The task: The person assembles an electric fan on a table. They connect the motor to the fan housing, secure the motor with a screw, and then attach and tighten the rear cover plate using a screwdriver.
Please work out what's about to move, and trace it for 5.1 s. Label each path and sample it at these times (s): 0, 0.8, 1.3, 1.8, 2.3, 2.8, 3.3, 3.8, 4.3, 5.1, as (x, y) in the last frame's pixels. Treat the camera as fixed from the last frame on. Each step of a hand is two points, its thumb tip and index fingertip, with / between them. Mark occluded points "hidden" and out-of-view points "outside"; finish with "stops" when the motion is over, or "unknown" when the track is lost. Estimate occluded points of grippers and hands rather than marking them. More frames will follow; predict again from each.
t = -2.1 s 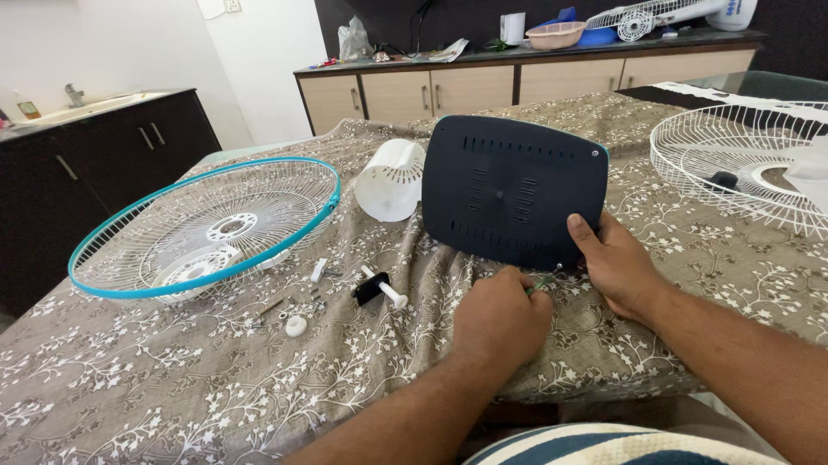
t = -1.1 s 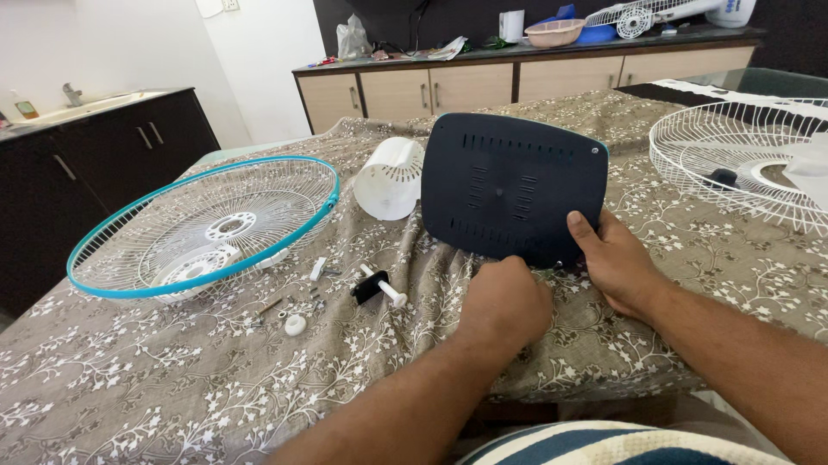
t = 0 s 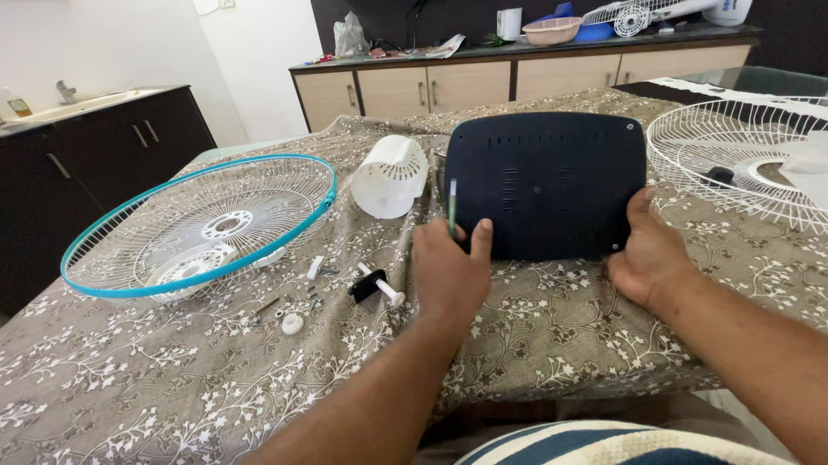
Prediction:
green screwdriver: (453, 211) (442, 225) (446, 222) (445, 220) (443, 219) (444, 220) (444, 220) (443, 221) (444, 222) (532, 264)
small silver screw: (615, 245) (615, 245) (614, 247) (613, 249) (610, 252) (612, 251) (614, 250) (616, 249) (591, 255) (545, 266)
left hand: (485, 225)/(457, 239) (479, 250)/(447, 237) (472, 245)/(449, 238) (463, 243)/(449, 238) (464, 243)/(445, 236) (465, 245)/(447, 237) (466, 245)/(447, 238) (466, 247)/(448, 239) (469, 248)/(446, 239) (513, 251)/(533, 262)
right hand: (645, 188)/(613, 193) (606, 229)/(632, 241) (609, 249)/(626, 257) (609, 258)/(623, 254) (609, 250)/(625, 255) (610, 249)/(629, 260) (607, 250)/(629, 263) (601, 257)/(630, 258) (613, 254)/(626, 257) (568, 256)/(557, 260)

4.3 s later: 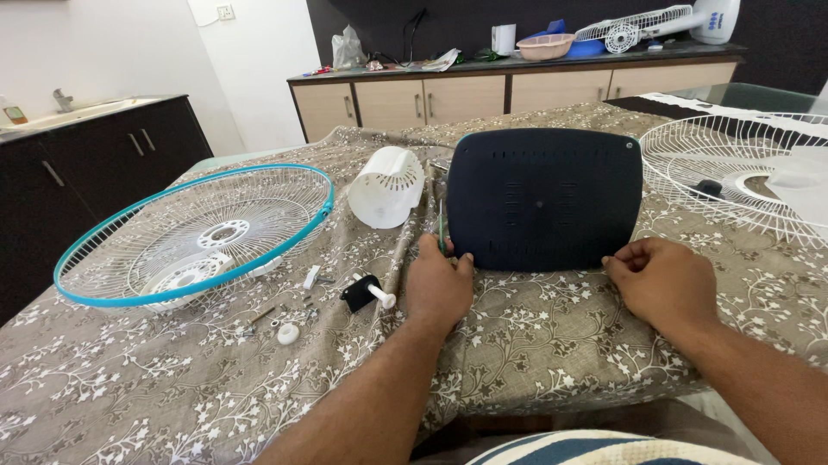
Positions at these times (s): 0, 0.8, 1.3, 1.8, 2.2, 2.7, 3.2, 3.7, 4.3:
green screwdriver: (442, 232) (530, 274) (561, 301) (555, 295) (545, 289) (563, 292) (578, 300) (589, 294) (639, 265)
small silver screw: (586, 267) (542, 277) (539, 274) (513, 280) (502, 279) (387, 271) hidden hidden hidden
left hand: (467, 258)/(444, 249) (511, 262)/(530, 273) (541, 284)/(531, 287) (534, 280)/(542, 280) (519, 273)/(520, 279) (406, 259)/(403, 262) (291, 312)/(287, 309) (278, 304)/(276, 301) (489, 219)/(470, 184)
right hand: (608, 266)/(621, 269) (564, 268)/(553, 271) (550, 276)/(537, 279) (542, 285)/(530, 293) (541, 294)/(528, 292) (579, 250)/(564, 273) (570, 254)/(554, 254) (576, 250)/(566, 262) (644, 228)/(606, 237)

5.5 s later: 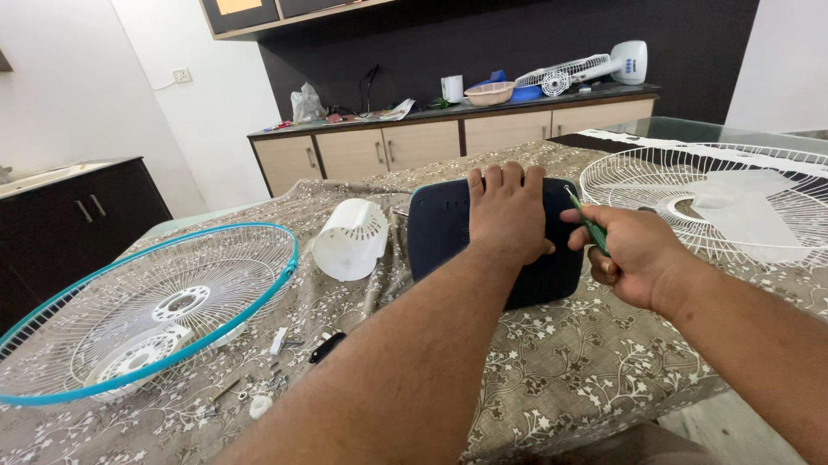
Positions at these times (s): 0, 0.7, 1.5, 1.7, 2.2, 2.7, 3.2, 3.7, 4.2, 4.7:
green screwdriver: (590, 225) (588, 199) (609, 187) (612, 193) (605, 175) (614, 192) (623, 202) (603, 197) (614, 195) (593, 193)
right hand: (591, 208)/(569, 220) (590, 213)/(591, 206) (589, 190)/(611, 168) (591, 186)/(613, 170) (597, 161)/(613, 163) (612, 186)/(614, 178) (626, 207)/(627, 201) (618, 186)/(630, 199) (608, 197)/(622, 193) (565, 200)/(574, 187)

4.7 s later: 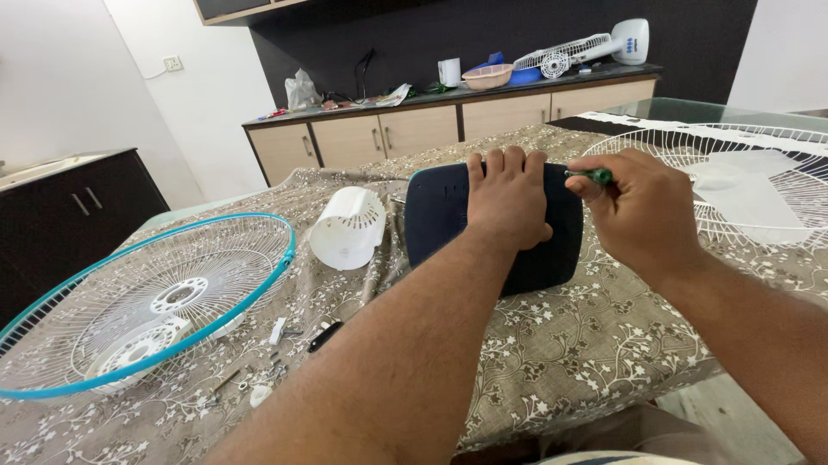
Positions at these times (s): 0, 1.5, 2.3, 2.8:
green screwdriver: (594, 174) (607, 165) (594, 157) (592, 161)
right hand: (565, 182)/(575, 168) (606, 161)/(620, 143) (602, 149)/(612, 144) (598, 152)/(614, 147)

